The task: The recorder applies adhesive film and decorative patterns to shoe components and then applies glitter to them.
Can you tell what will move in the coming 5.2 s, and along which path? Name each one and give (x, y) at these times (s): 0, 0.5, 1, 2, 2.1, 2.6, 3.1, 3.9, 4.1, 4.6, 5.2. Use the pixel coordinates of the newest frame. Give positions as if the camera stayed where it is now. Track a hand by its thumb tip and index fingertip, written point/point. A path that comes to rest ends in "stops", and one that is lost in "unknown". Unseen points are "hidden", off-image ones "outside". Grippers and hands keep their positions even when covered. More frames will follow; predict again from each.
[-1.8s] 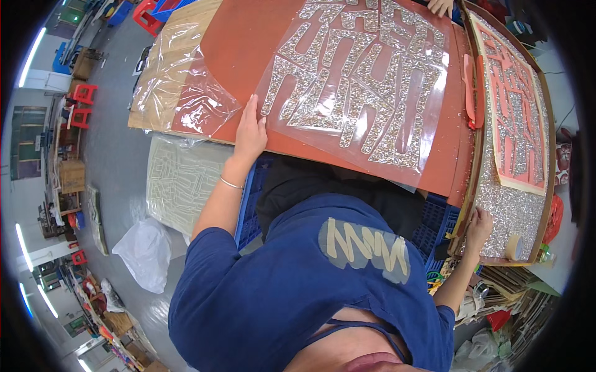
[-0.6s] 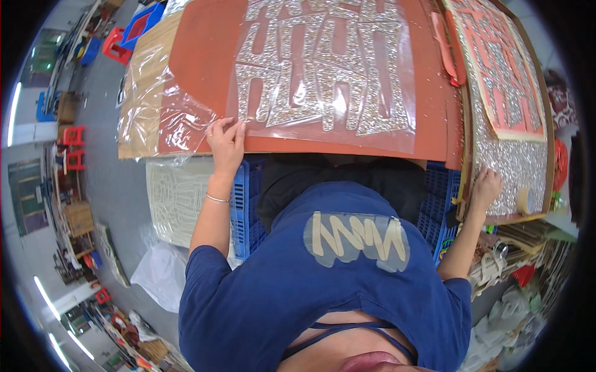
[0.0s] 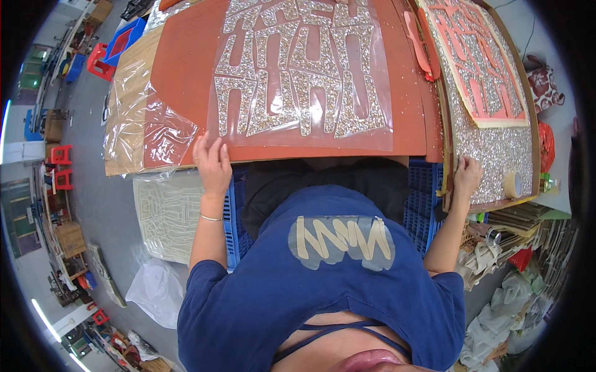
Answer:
clear plastic film: (147, 126) (147, 126) (144, 134) (136, 125) (134, 125) (169, 99) (171, 96) (175, 95) (176, 97) (175, 97) (172, 92)
left hand: (223, 147)/(217, 138) (140, 172)/(138, 188) (153, 181)/(166, 177) (150, 199)/(152, 193) (140, 199)/(144, 194) (135, 186)/(140, 183) (114, 199)/(117, 194) (104, 204)/(107, 196) (98, 204)/(102, 196) stops
right hand: (464, 158)/(465, 158) (405, 125)/(405, 116) (211, 118)/(215, 108) (189, 117)/(192, 112) (193, 106)/(195, 100) (227, 64)/(228, 65) (244, 61)/(241, 67) (259, 64)/(255, 72) (261, 66)/(258, 74) (261, 71)/(257, 79) (266, 61)/(264, 71)

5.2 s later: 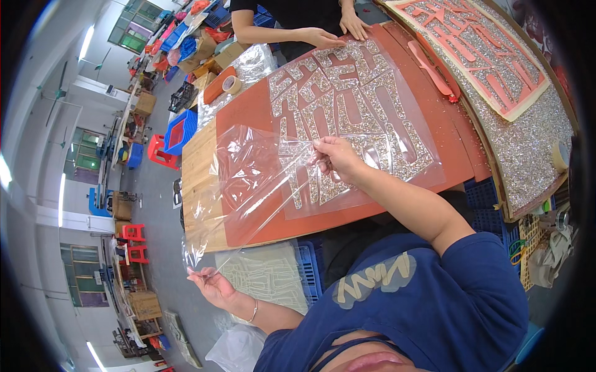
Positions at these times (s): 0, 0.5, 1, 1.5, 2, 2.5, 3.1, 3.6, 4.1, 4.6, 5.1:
clear plastic film: (248, 189) (251, 186) (249, 192) (230, 235) (233, 259) (234, 254) (227, 251) (226, 252) (247, 200) (332, 119) (399, 19)
left hand: (188, 278)/(188, 268) (190, 275)/(191, 265) (191, 279)/(190, 269) (175, 313)/(171, 310) (171, 324)/(165, 322) (169, 323)/(161, 320) (172, 317)/(163, 315) (168, 317)/(158, 316) (121, 282)/(103, 266) (39, 120)/(32, 75) unknown
right hand: (315, 141)/(316, 149) (321, 136)/(318, 144) (323, 143)/(320, 150) (311, 214)/(311, 214) (313, 234)/(314, 237) (316, 236)/(318, 241) (315, 238)/(318, 242) (313, 241)/(315, 247) (371, 124)/(360, 121) (542, 124)/(536, 103) (550, 127)/(543, 107)

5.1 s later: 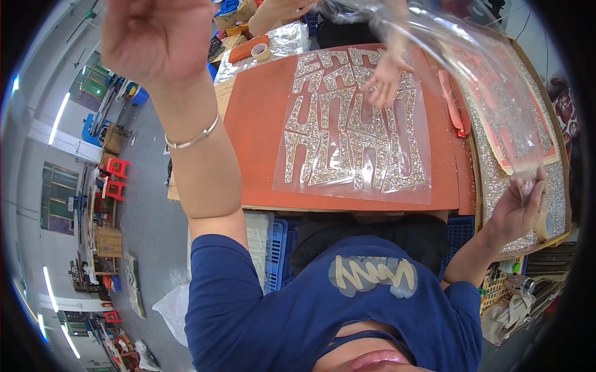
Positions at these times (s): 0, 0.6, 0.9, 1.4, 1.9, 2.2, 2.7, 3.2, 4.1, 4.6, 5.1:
clear plastic film: (438, 42) (342, 125) (345, 135) (363, 133) (362, 137) (357, 141) (357, 137) (357, 138) (266, 52) stops
clear sheet with outline patterns: (255, 246) (255, 246) (255, 246) (255, 246) (255, 246) (255, 246) (255, 246) (255, 246) (255, 246) (217, 243) (217, 242)
left hand: outside (246, 165)/(239, 159) (253, 174)/(246, 170) (284, 167)/(283, 163) (279, 185)/(282, 186) (275, 185)/(275, 189) (276, 182)/(275, 190) (287, 199)/(287, 181) (307, 154)/(285, 145) (278, 237)/(256, 232) (228, 246)/(229, 249)
right hand: (542, 189)/(542, 169) (439, 192)/(435, 191) (440, 196)/(435, 195) (452, 177)/(447, 175) (452, 182)/(450, 174) (435, 191)/(433, 179) (429, 192)/(428, 182) (422, 189)/(427, 174) (410, 136)/(424, 119) (434, 175)/(437, 159) (435, 172)/(437, 159)

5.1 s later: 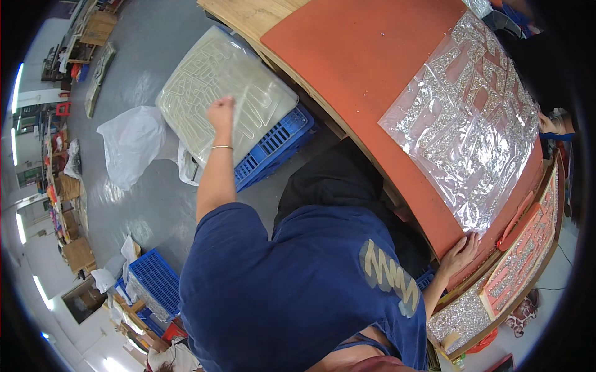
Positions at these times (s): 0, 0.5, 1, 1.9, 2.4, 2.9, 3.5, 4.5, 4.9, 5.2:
clear sheet with outline patterns: (228, 98) (433, 78) (462, 171) (488, 152) (486, 140) (479, 125) (484, 131) (478, 126) stops
left hand: (231, 98)/(228, 102) (412, 113)/(422, 104) (447, 243)/(448, 245) (406, 191)/(426, 194) (403, 186)/(425, 191) (436, 112)/(434, 84) (437, 91)/(433, 60) stops
right hand: (466, 240)/(475, 233) (468, 244)/(475, 237) (538, 194)/(513, 156) (494, 190)/(490, 194) (493, 168)/(513, 161) (486, 150)/(499, 144) (484, 161)/(495, 155) (496, 128)/(506, 121) (499, 113)/(509, 115) (503, 117)/(508, 115)

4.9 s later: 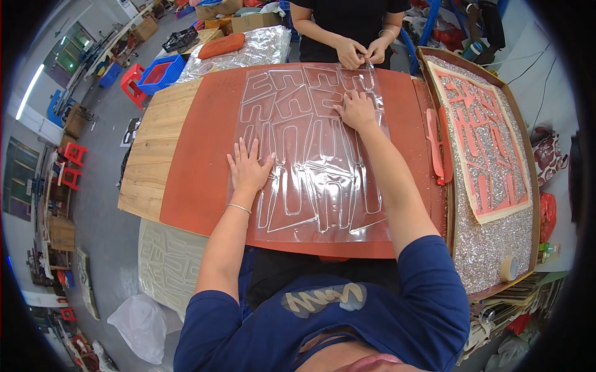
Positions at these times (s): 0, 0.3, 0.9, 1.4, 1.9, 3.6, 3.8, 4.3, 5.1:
clear plastic film: hidden (308, 149) (310, 150) (308, 149) (321, 153) (321, 167) (318, 163) (327, 153) (304, 261)
left hand: (272, 157)/(253, 140) (272, 157)/(254, 140) (274, 157)/(255, 140) (274, 99)/(264, 90) (280, 87)/(270, 78) (273, 108)/(273, 105) (270, 85)/(269, 82) (253, 123)/(253, 117) (223, 294)/(220, 287)
right hand: (336, 107)/(347, 96) (344, 104)/(347, 97) (301, 117)/(304, 113) (314, 88)/(311, 67) (307, 124)/(304, 109) (345, 184)/(337, 170) (346, 185)/(339, 170) (375, 189)/(366, 173) (363, 338)/(355, 325)

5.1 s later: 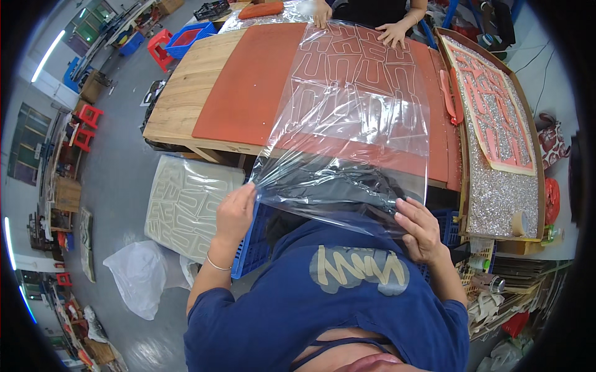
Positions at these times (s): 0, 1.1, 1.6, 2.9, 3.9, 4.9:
clear plastic film: (340, 163) (329, 157) (303, 149) (110, 169) (205, 82) (206, 92)
left hand: (252, 196)/(251, 187) (292, 196)/(298, 179) (203, 204)/(202, 192) (39, 123)/(37, 118) (230, 112)/(227, 113) (280, 134)/(279, 123)
right hand: (403, 235)/(395, 217) (412, 130)/(408, 121) (417, 140)/(411, 125) (170, 179)/(175, 190) (240, 120)/(238, 129) (295, 135)/(296, 132)

